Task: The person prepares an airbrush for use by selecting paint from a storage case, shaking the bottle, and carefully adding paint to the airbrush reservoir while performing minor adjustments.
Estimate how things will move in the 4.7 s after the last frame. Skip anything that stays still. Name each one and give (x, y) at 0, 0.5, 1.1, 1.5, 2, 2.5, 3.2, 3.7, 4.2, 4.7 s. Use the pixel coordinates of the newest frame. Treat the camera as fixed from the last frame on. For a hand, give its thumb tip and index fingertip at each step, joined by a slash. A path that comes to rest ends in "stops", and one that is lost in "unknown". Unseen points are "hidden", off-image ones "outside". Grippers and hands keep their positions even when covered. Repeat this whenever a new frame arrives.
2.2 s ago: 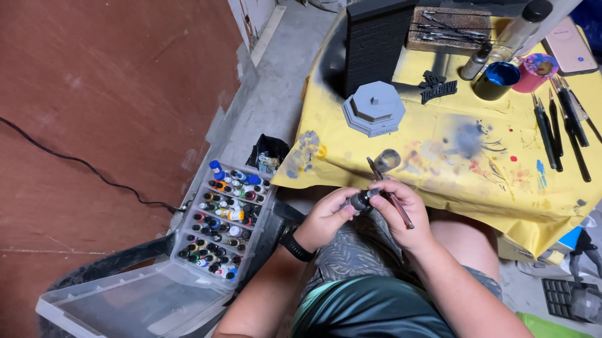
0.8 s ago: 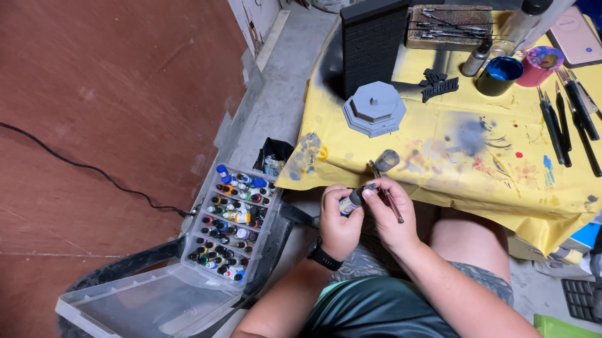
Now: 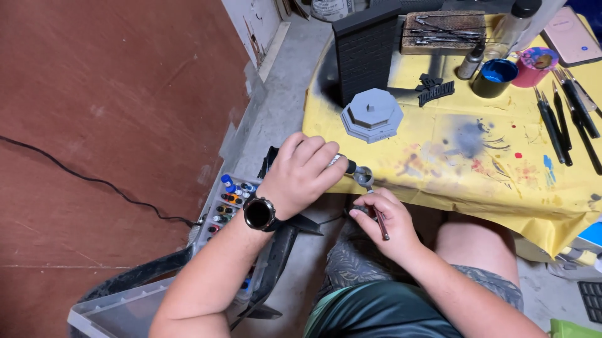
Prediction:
airbrush with metal cup and red handle: (373, 206) (374, 220) (376, 207) (379, 208) (375, 211) (376, 219) (377, 200) (379, 202) (379, 205) (386, 225)
small grey paint dropper bottle: (339, 163) (342, 162) (346, 160) (322, 167) (334, 172) (344, 169) (356, 166) (332, 171) (325, 184) (249, 210)
left hand: (344, 164)/(342, 161) (374, 175)/(371, 173) (344, 146)/(349, 147) (329, 176)/(323, 156) (336, 179)/(339, 174) (373, 198)/(368, 189) (350, 175)/(348, 160) (333, 178)/(333, 162) (336, 191)/(331, 170) (258, 213)/(248, 211)
right hand: (352, 212)/(357, 204) (352, 213)/(357, 205) (354, 217)/(356, 209) (356, 215)/(358, 207) (351, 218)/(355, 214) (347, 220)/(357, 215) (354, 210)/(362, 194) (356, 211)/(360, 197) (356, 213)/(359, 199) (370, 234)/(369, 227)

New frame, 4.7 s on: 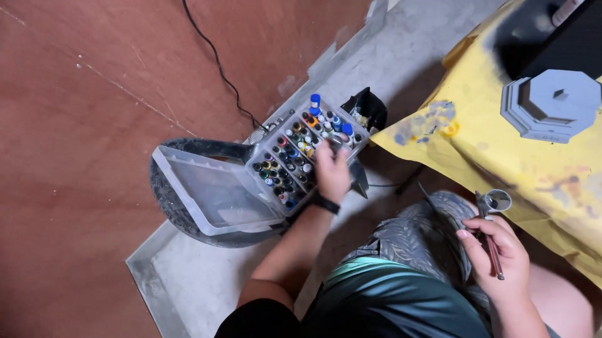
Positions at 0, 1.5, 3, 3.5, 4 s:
airbrush with metal cup and red handle: (489, 235) (472, 237) outside outside outside
left hand: (344, 150)/(335, 143) (324, 137)/(324, 134) outside outside outside
right hand: (461, 233)/(465, 225) (446, 237)/(446, 232) outside outside outside

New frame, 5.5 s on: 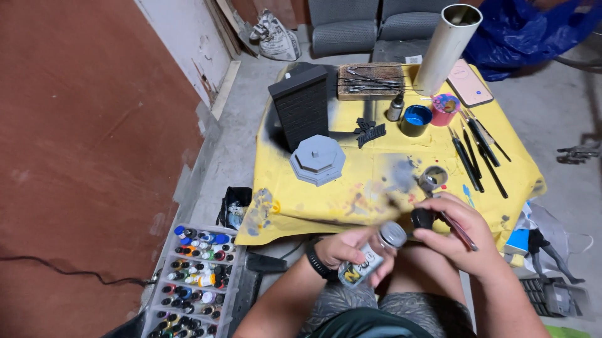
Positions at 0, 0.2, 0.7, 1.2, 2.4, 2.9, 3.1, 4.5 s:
airbrush with metal cup and red handle: (444, 211) (447, 201) (442, 196) (444, 211) (500, 269) (501, 272) (504, 274) (470, 182)
clear labelled plastic bottle: (371, 256) (366, 207) (374, 172) stops
black screw cap: (422, 218) (423, 203) (418, 196) (422, 210) hidden hidden hidden (426, 191)
clear plastic pipette: hidden hidden hidden hidden hidden hidden (569, 114) (427, 179)
left hand: (364, 261)/(392, 256) (376, 226)/(369, 189) (382, 190)/(359, 153) (410, 219)/(426, 200) (476, 141)/(485, 143) (507, 123)/(514, 126) (571, 121)/(561, 111) (387, 187)/(374, 158)
right hand: (415, 233)/(417, 210) (413, 213)/(428, 194) (407, 203)/(425, 187) (410, 218)/(424, 200) (473, 262)/(474, 251) (475, 264)/(478, 254) (477, 265)/(480, 254) (447, 174)/(445, 173)

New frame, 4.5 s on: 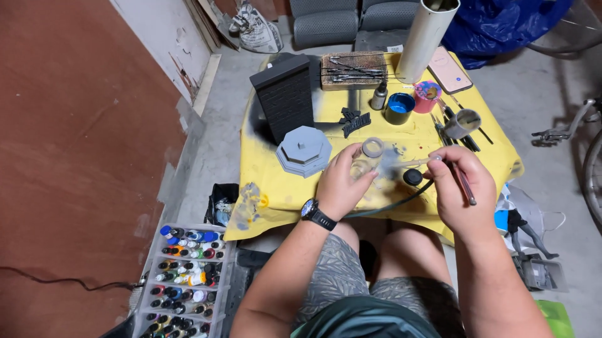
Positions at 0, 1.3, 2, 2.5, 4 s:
airbrush with metal cup and red handle: (456, 164) (427, 171) (432, 176) (467, 178) (424, 198)
clear labelled plastic bottle: (366, 160) (378, 169) (378, 172) (396, 165) (409, 120)
clear plastic pipette: (414, 163) (395, 168) (401, 169) (431, 165) (402, 164)
left hand: (375, 174)/(361, 145) (360, 178)/(371, 155) (366, 182)/(370, 157) (399, 181)/(395, 147) (404, 162)/(410, 155)
right hand: (434, 158)/(432, 157) (402, 166)/(404, 165) (406, 169)/(408, 164) (444, 168)/(444, 162) (403, 191)/(405, 185)

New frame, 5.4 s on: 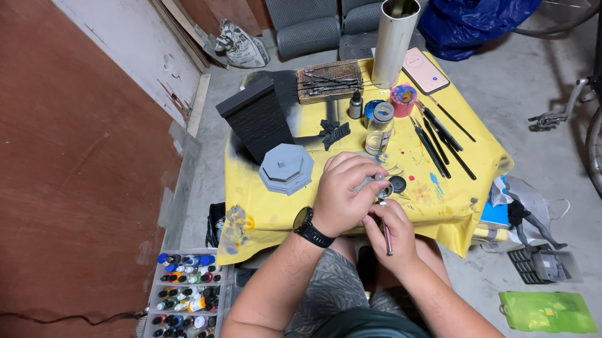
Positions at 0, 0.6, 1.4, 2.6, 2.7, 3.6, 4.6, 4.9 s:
airbrush with metal cup and red handle: (385, 221) (385, 221) (386, 220) (458, 251) (458, 245) (450, 174) (410, 185) (410, 183)
clear labelled plastic bottle: (379, 131) (379, 131) (379, 131) (379, 131) (379, 131) (378, 129) (376, 201) (375, 200)
black screw cap: (397, 184) (397, 184) (397, 184) (399, 183) (401, 182) (382, 112) (392, 189) (391, 188)
left hand: (385, 179)/(383, 175) (384, 177)/(384, 177) (387, 180)/(386, 182) (408, 193)/(397, 183) (406, 192)/(397, 183) (394, 136)/(367, 99) (383, 213)/(377, 181) (383, 211)/(376, 180)
right hand: (365, 217)/(366, 209) (365, 217)/(366, 210) (365, 216)/(366, 211) (437, 245)/(435, 238) (438, 238)/(435, 231) (427, 171)/(427, 165) (389, 203)/(387, 179) (390, 203)/(387, 178)

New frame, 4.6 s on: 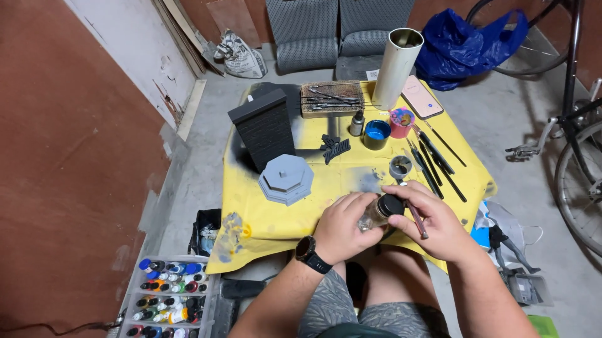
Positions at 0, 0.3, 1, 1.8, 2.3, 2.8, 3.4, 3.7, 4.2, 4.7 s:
airbrush with metal cup and red handle: (409, 201) (409, 200) (414, 233) (412, 235) (412, 240) (416, 247) (412, 233) (412, 231) (429, 215) (442, 221)
clear labelled plastic bottle: (374, 215) (373, 214) (360, 269) (367, 270) (362, 281) (372, 293) (382, 255) (385, 251) (374, 220) (371, 192)
black screw cap: (390, 205) (389, 203) (394, 245) (393, 241) (394, 250) (404, 261) (394, 241) (394, 238) (381, 204) (374, 160)
left hand: (382, 227)/(378, 196) (382, 225)/(376, 195) (368, 250)/(398, 271) (377, 260)/(392, 245) (370, 256)/(398, 275) (375, 263)/(407, 291) (391, 264)/(385, 239) (394, 257)/(384, 233) (393, 229)/(380, 198) (382, 184)/(379, 161)
right hand: (389, 217)/(387, 194) (390, 217)/(387, 193) (412, 253)/(384, 234) (404, 256)/(380, 228) (407, 259)/(382, 238) (419, 270)/(390, 252) (401, 255)/(387, 233) (398, 252)/(389, 231) (406, 232)/(404, 203) (421, 230)/(420, 210)

